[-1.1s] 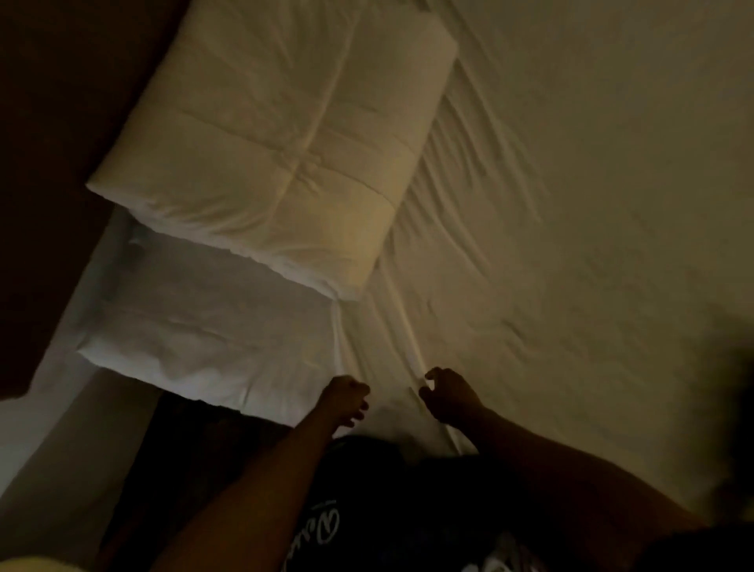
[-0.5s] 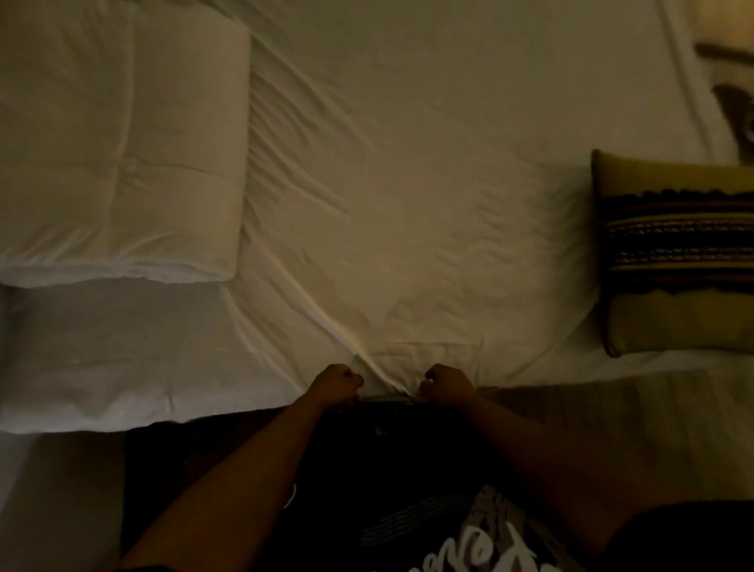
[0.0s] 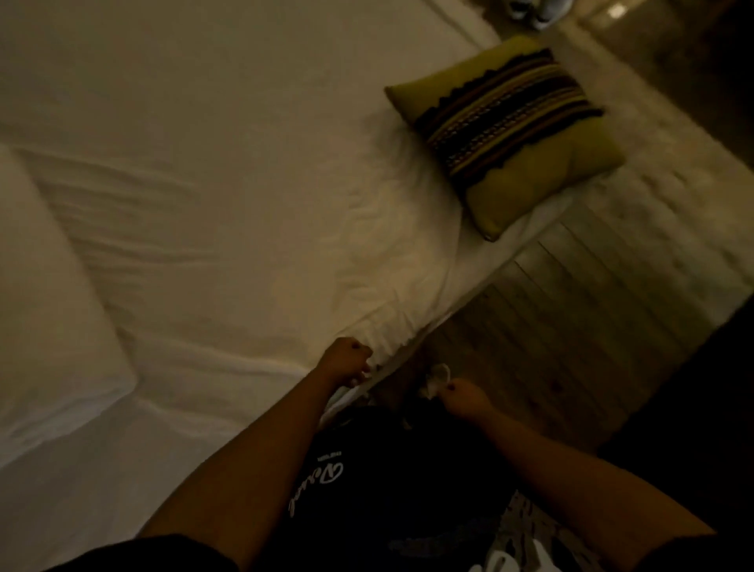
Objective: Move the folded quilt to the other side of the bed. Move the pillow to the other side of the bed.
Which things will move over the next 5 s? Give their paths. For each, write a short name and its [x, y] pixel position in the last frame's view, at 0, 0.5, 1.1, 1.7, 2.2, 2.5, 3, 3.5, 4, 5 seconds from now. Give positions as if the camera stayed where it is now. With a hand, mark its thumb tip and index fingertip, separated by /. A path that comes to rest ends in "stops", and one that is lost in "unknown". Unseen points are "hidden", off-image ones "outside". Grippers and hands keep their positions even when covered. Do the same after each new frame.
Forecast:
yellow pillow with dark patterned stripe: [504, 127] [504, 127] [504, 127] [499, 125] [495, 135] [501, 129] [475, 180] [408, 327] [308, 401] [38, 404]
left hand: [371, 351]/[371, 361] [407, 347]/[405, 356] [466, 184]/[462, 195] [451, 133]/[435, 162] [448, 110]/[428, 153] [446, 114]/[431, 150] [421, 205]/[416, 238] [378, 424]/[382, 429] [257, 534]/[274, 537] outside
right hand: [445, 390]/[445, 402] [534, 316]/[532, 322] [590, 237]/[583, 247] [573, 78]/[573, 86] [563, 72]/[559, 91] [565, 57]/[562, 78] [518, 85]/[519, 104] [410, 208]/[417, 219] [283, 283]/[302, 285] [84, 285]/[120, 292]

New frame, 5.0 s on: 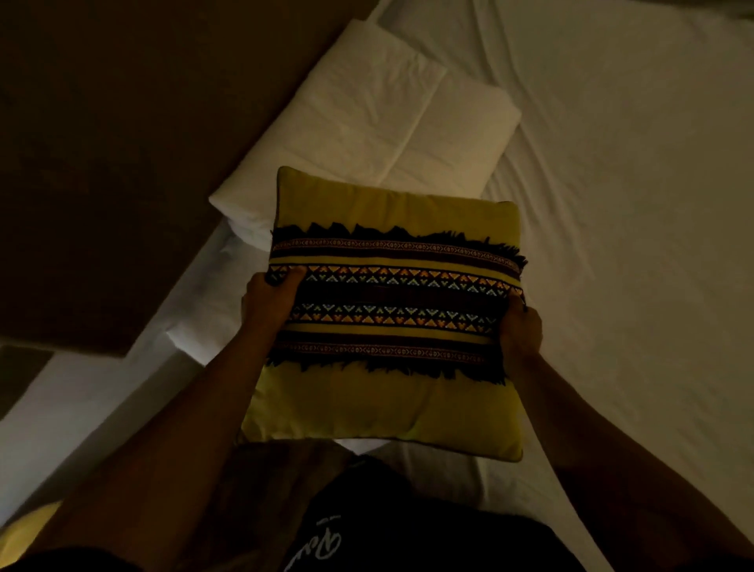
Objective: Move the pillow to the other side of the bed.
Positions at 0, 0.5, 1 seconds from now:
yellow pillow with dark patterned stripe: [395, 304] [359, 150] [355, 119]
left hand: [302, 255]/[285, 267] [301, 88]/[280, 99] [330, 132]/[310, 106]
right hand: [514, 290]/[507, 304] [472, 177]/[471, 198] [418, 151]/[444, 149]

